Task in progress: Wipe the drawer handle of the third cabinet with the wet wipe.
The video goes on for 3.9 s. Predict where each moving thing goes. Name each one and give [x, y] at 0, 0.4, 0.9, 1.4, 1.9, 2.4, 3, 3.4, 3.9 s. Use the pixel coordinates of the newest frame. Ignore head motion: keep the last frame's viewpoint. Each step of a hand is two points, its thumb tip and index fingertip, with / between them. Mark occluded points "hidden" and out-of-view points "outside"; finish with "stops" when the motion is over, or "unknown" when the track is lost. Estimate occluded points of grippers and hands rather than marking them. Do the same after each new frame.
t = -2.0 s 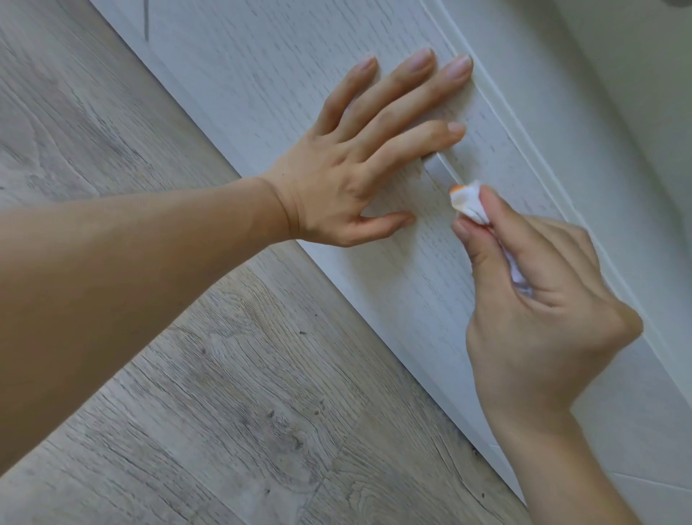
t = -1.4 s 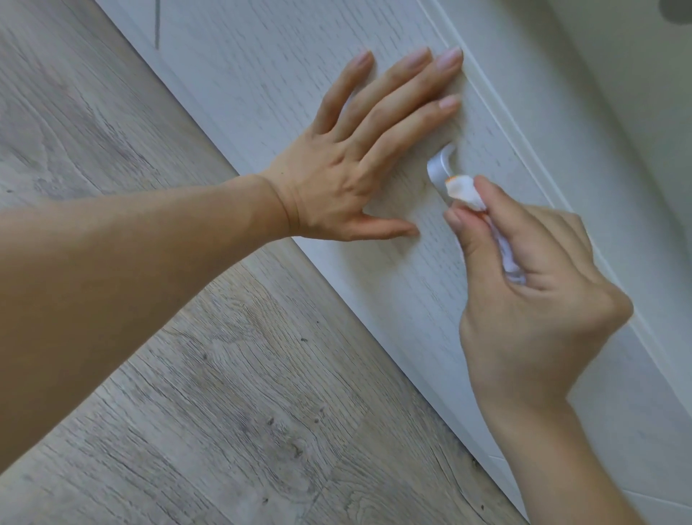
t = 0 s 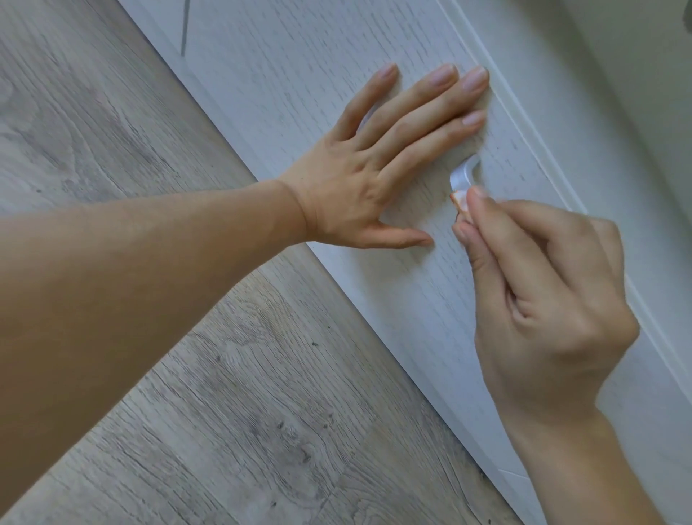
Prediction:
white wet wipe with orange stains: [463, 207] [460, 199] [469, 196] [460, 185] [499, 199] [462, 171] [468, 172] [452, 199] [506, 262]
left hand: [439, 219]/[452, 97] [439, 218]/[452, 100] [437, 219]/[449, 101] [440, 221]/[452, 99] [439, 224]/[443, 83] [440, 221]/[448, 81] [439, 219]/[443, 83] [433, 217]/[440, 81] [420, 213]/[432, 71]
right hand: [485, 216]/[489, 191] [473, 201]/[491, 178] [485, 196]/[506, 163] [474, 182]/[482, 167] [500, 162]/[546, 129] [455, 154]/[461, 151] [447, 149]/[450, 167] [466, 195]/[475, 174] [509, 257]/[533, 238]

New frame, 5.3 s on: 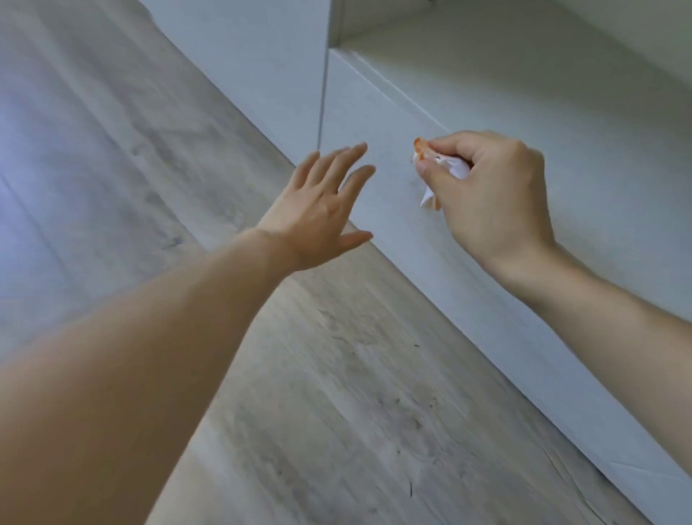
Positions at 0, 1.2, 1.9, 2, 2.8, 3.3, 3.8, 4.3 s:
white wet wipe with orange stains: [441, 167] outside outside outside outside outside outside outside
left hand: [372, 230]/[368, 158] outside outside outside outside outside outside outside
right hand: [420, 152]/[414, 153] outside outside outside outside outside outside outside

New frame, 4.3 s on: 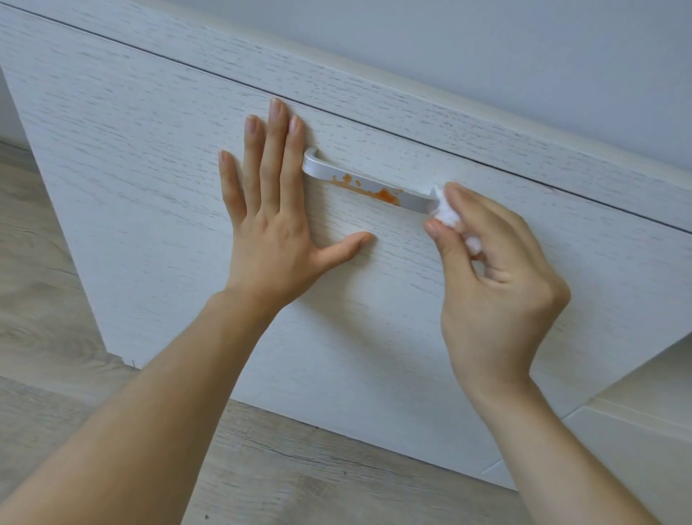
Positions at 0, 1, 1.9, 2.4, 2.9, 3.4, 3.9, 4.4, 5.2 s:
white wet wipe with orange stains: [450, 215] [404, 198] [403, 199] [403, 199] [392, 198] [363, 182] [324, 174] [357, 168] [339, 180]
left hand: [375, 219]/[282, 119] [377, 219]/[285, 122] [377, 218]/[288, 123] [378, 216]/[288, 123] [376, 217]/[291, 124] [349, 221]/[284, 126] [357, 217]/[287, 129] stops
right hand: [449, 219]/[465, 190] [414, 194]/[419, 179] [405, 191]/[406, 178] [406, 191]/[404, 181] [399, 191]/[390, 179] [374, 175]/[369, 167] [342, 165]/[332, 160] [338, 160]/[335, 156] [348, 165]/[347, 146]

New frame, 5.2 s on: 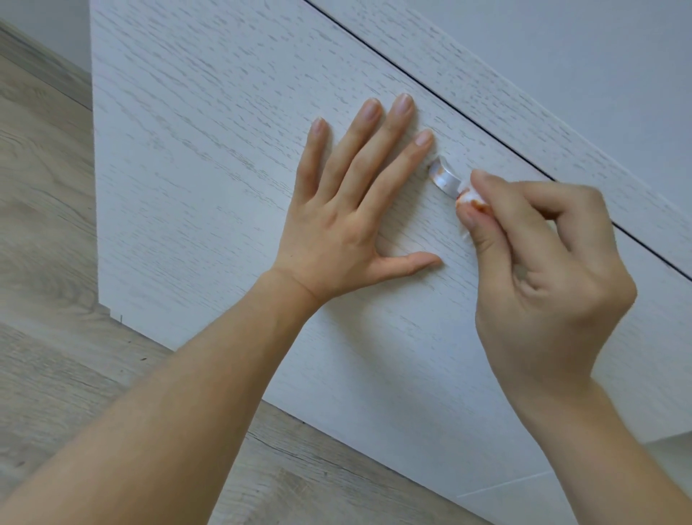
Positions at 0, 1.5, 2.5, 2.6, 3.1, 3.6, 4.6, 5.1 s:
white wet wipe with orange stains: [471, 202] [432, 170] [465, 178] [457, 174] [449, 175] [453, 175] [528, 238] [541, 242]
left hand: [442, 236]/[408, 124] [442, 233]/[411, 123] [441, 234]/[378, 114] [440, 234]/[377, 113] [436, 225]/[377, 113] [438, 226]/[376, 114] [442, 233]/[401, 121] [438, 236]/[408, 128]
right hand: [495, 191]/[493, 168] [463, 167]/[451, 157] [464, 165]/[485, 139] [454, 159]/[460, 140] [432, 161]/[437, 150] [429, 159]/[434, 143] [526, 229]/[567, 201] [554, 240]/[582, 218]

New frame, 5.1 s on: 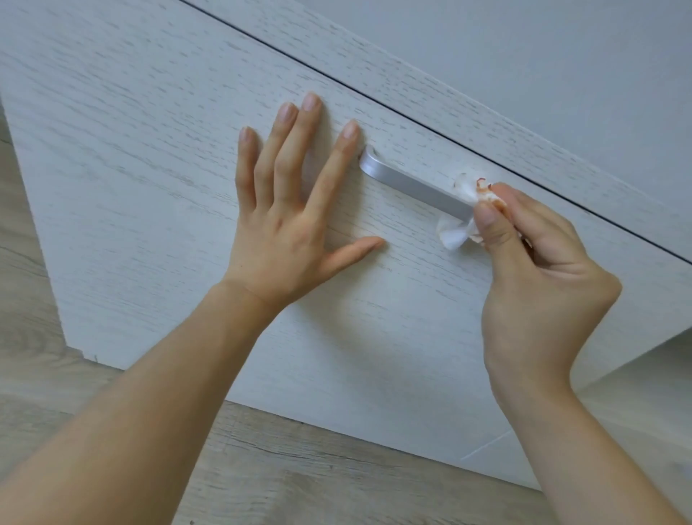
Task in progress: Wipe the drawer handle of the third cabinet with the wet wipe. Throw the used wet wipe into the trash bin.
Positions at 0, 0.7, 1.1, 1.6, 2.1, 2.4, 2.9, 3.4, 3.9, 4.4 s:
white wet wipe with orange stains: [472, 210] [479, 212] [488, 219] outside hidden hidden hidden hidden hidden outside
left hand: [386, 220]/[337, 122] [370, 225]/[328, 143] [339, 264]/[326, 199] [449, 208]/[370, 140] unknown
right hand: [482, 206]/[502, 182] [495, 210]/[499, 194] [507, 215]/[497, 199] outside unknown

